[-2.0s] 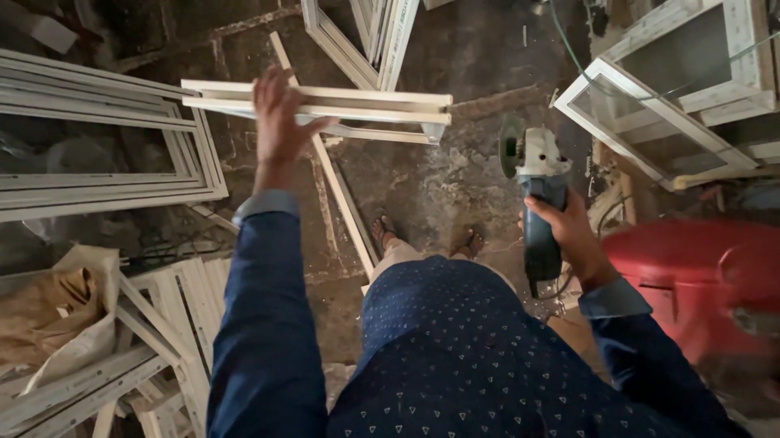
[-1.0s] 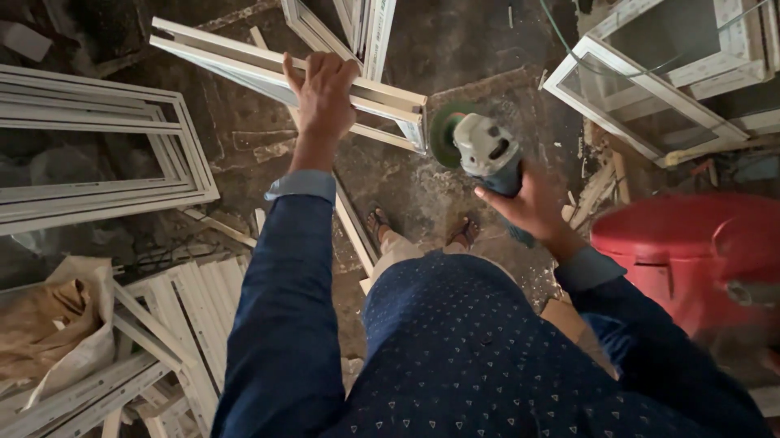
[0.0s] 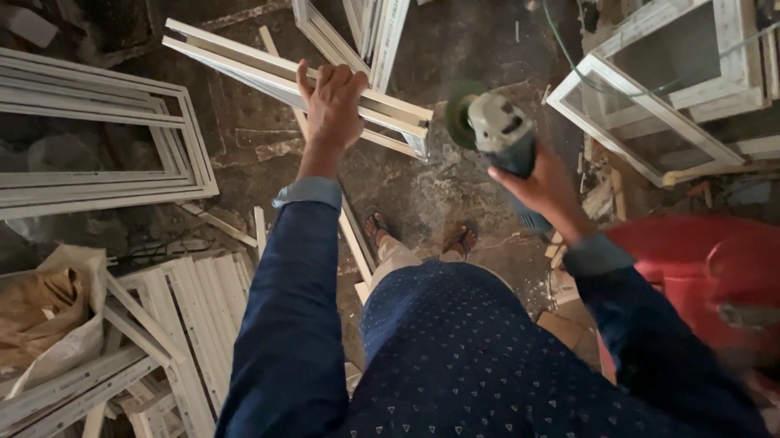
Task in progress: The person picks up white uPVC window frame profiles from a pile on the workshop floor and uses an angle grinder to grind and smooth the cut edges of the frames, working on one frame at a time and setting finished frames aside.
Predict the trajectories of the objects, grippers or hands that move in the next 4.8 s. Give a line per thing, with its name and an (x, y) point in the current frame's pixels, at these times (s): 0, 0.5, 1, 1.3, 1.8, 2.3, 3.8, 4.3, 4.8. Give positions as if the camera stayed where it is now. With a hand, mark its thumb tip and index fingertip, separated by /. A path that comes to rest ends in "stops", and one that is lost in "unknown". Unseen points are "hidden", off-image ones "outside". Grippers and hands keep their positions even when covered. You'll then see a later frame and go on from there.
angle grinder: (507, 146) (491, 150) (492, 167) (483, 162) (483, 156) (500, 167) (464, 199) (467, 196) (491, 159)
right hand: (490, 173)/(513, 138) (489, 183)/(508, 144) (478, 194)/(490, 163) (466, 187)/(482, 162) (484, 189)/(503, 149) (482, 197)/(495, 161) (448, 219)/(462, 198) (452, 218)/(463, 200) (488, 196)/(511, 160)

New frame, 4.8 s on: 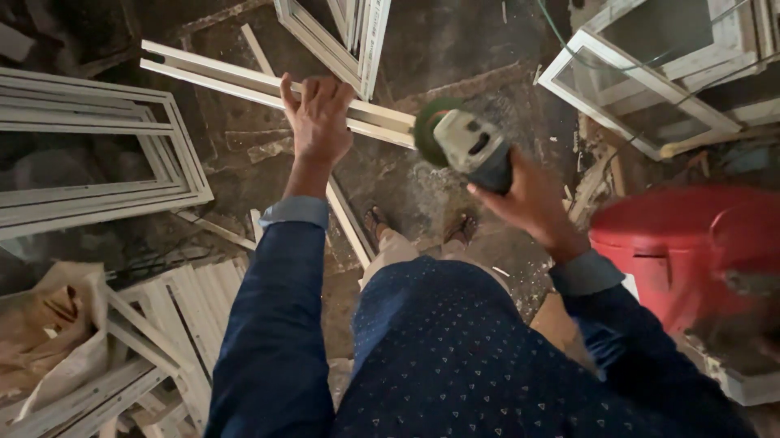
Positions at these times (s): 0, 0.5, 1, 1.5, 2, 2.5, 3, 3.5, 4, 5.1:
white uPVC window frame: (282, 92) (282, 116) (290, 147) (307, 195) (316, 203) (312, 200) (308, 198) (306, 198) (300, 196) (291, 198)
angle grinder: (477, 152) (567, 176) (579, 246) (528, 283) (524, 268) (523, 269) (524, 260) (517, 259) (514, 261) (503, 274)
left hand: (336, 114)/(350, 97) (338, 97)/(261, 103) (291, 160)/(299, 140) (289, 194)/(310, 189) (299, 197)/(320, 193) (294, 199)/(315, 189) (293, 198)/(313, 189) (292, 199)/(313, 189) (289, 199)/(309, 190) (283, 199)/(303, 192)
right hand: (476, 189)/(497, 151) (553, 191)/(564, 161) (568, 252)/(568, 252) (512, 285)/(516, 284) (504, 271)/(512, 264) (497, 273)/(501, 242) (501, 263)/(514, 259) (495, 263)/(509, 261) (492, 262)/(509, 261) (485, 270)/(497, 270)

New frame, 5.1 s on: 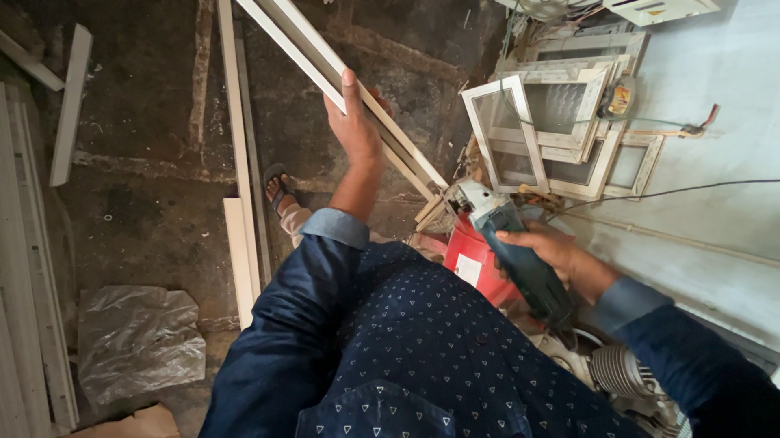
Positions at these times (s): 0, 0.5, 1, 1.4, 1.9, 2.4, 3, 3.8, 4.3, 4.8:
white uPVC window frame: (344, 75) (340, 79) (343, 82) (344, 85) (346, 85) (347, 85) (349, 81) outside (345, 117) (324, 165)
angle grinder: (507, 242) (506, 239) (510, 244) (510, 240) (514, 237) (517, 238) (520, 246) (535, 230) (513, 206) (523, 195)
left hand: (347, 73)/(351, 78) (343, 75)/(349, 81) (346, 79)/(349, 82) (348, 79)/(353, 83) (350, 80)/(354, 83) (351, 80)/(356, 84) (356, 77)/(359, 81) outside (313, 150)/(278, 102) (326, 200)/(324, 206)
right hand: (501, 235)/(493, 237) (501, 232)/(494, 239) (503, 237)/(496, 235) (500, 233)/(494, 236) (501, 232)/(497, 235) (508, 235)/(501, 236) (517, 242)/(507, 238) (542, 222)/(522, 233) (513, 194)/(496, 205) (524, 182)/(507, 193)

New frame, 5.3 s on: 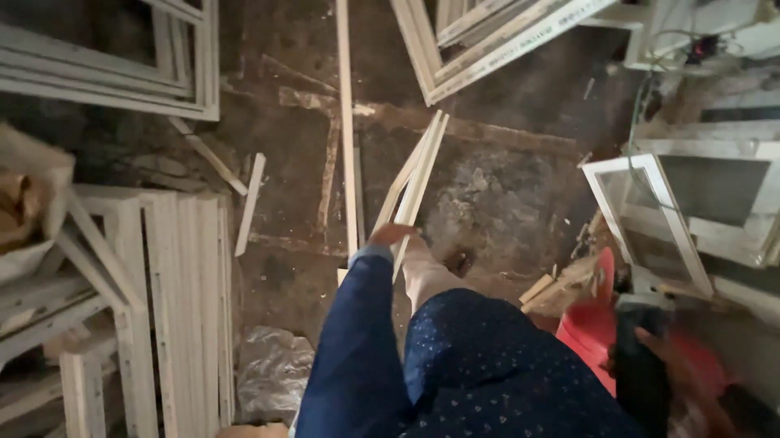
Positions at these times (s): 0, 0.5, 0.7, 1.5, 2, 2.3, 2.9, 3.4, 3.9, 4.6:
white uPVC window frame: (405, 201) (344, 215) (341, 176) (525, 187) (503, 164) (457, 145) (457, 160) (481, 164) (512, 166) (514, 170)
angle grinder: (640, 341) (607, 295) (603, 298) (637, 358) (629, 370) (622, 360) (609, 363) (599, 351) (567, 339) (563, 340)
left hand: (414, 218)/(413, 217) (334, 314)/(348, 282) (363, 262)/(358, 232) (542, 270)/(512, 208) (527, 156)/(504, 145) (466, 136)/(424, 110) (448, 133)/(465, 112) (513, 237)/(517, 192) (545, 238)/(548, 202) (549, 248)/(555, 207)
right hand: (639, 326)/(614, 341) (604, 283)/(588, 282) (602, 289)/(587, 282) (639, 351)/(626, 338) (630, 361)/(614, 349) (621, 352)/(608, 341) (607, 360)/(602, 347) (584, 358)/(598, 334) (548, 345)/(567, 325) (546, 341)/(561, 325)

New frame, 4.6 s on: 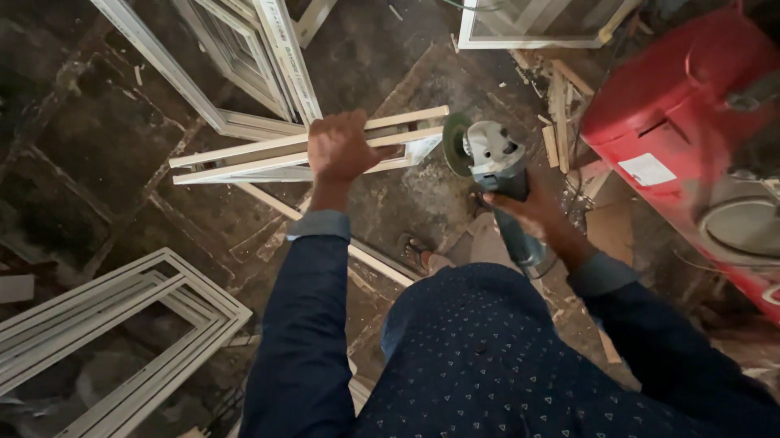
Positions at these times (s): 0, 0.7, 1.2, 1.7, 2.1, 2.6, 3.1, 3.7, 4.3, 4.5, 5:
white uPVC window frame: (312, 151) (310, 151) (312, 148) (312, 148) (314, 149) (312, 150) (311, 153) (314, 153) (310, 153) (306, 164) (286, 187)
angle grinder: (502, 180) (507, 159) (516, 159) (525, 134) (532, 120) (528, 136) (508, 167) (514, 180) (542, 153) (573, 152) (584, 123)
left hand: (403, 151)/(363, 132) (402, 151)/(366, 128) (404, 152)/(365, 130) (402, 150)/(366, 125) (402, 149)/(367, 128) (401, 149)/(369, 125) (404, 151)/(374, 120) (403, 153)/(368, 127) (404, 146)/(366, 123) (325, 135)/(251, 162) (279, 183)/(293, 175)
right hand: (489, 197)/(493, 172) (492, 176)/(496, 149) (504, 176)/(507, 152) (518, 169)/(538, 125) (521, 153)/(543, 107) (526, 171)/(555, 135) (500, 173)/(500, 161) (505, 189)/(507, 173) (534, 181)/(545, 148) (562, 167)/(563, 143) (580, 137)/(574, 128)

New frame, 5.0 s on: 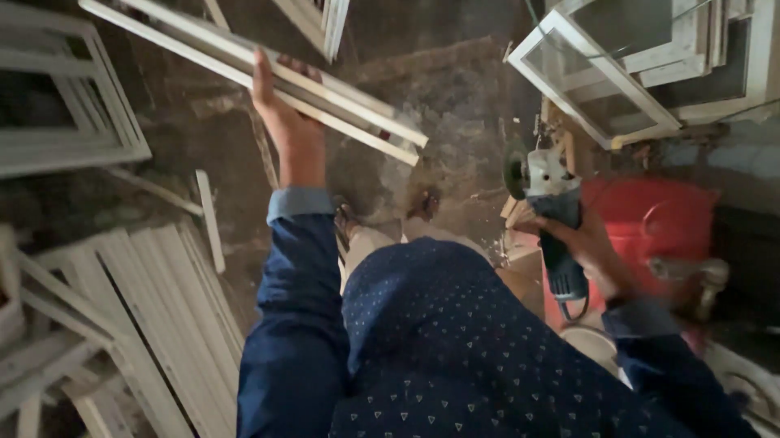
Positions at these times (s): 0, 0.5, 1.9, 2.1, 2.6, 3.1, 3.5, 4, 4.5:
white uPVC window frame: (262, 71) (281, 143) (298, 185) (299, 183) (297, 187) stops
angle grinder: (555, 213) (556, 251) (499, 270) (494, 269) (492, 267) (491, 267) (490, 267) (493, 271) (501, 266)
left hand: (257, 60)/(278, 64) (243, 141)/(278, 135) (252, 183)/(283, 166) stops
right hand: (543, 222)/(545, 211) (543, 253)/(543, 249) (478, 269)/(484, 255) (475, 270)/(482, 250) (470, 266)/(486, 259) (469, 266)/(487, 254) (475, 265)/(486, 259) (478, 272)/(487, 255) (481, 266)/(496, 256)

